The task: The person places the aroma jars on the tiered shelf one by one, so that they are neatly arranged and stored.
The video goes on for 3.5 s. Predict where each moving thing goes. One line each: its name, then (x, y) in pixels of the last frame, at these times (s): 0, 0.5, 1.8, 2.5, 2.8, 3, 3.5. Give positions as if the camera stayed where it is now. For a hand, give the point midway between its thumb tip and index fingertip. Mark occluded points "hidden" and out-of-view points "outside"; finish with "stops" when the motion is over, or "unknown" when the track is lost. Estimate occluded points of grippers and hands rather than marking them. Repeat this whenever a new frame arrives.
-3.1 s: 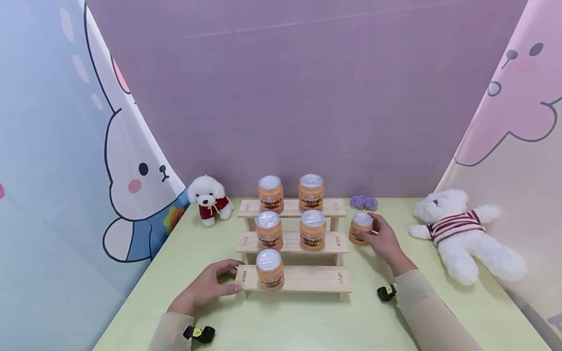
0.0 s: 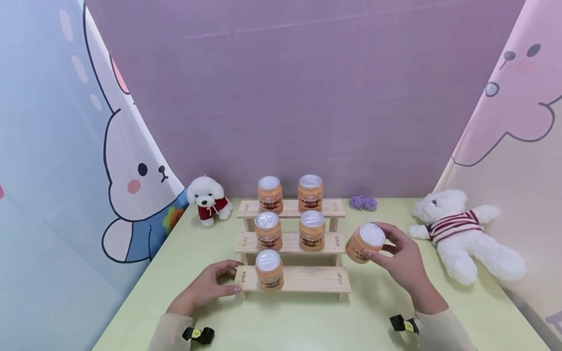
orange aroma jar with silver lid: (365, 243) (353, 256) (327, 268) (321, 269) stops
right hand: (368, 239) (354, 251) (326, 267) stops

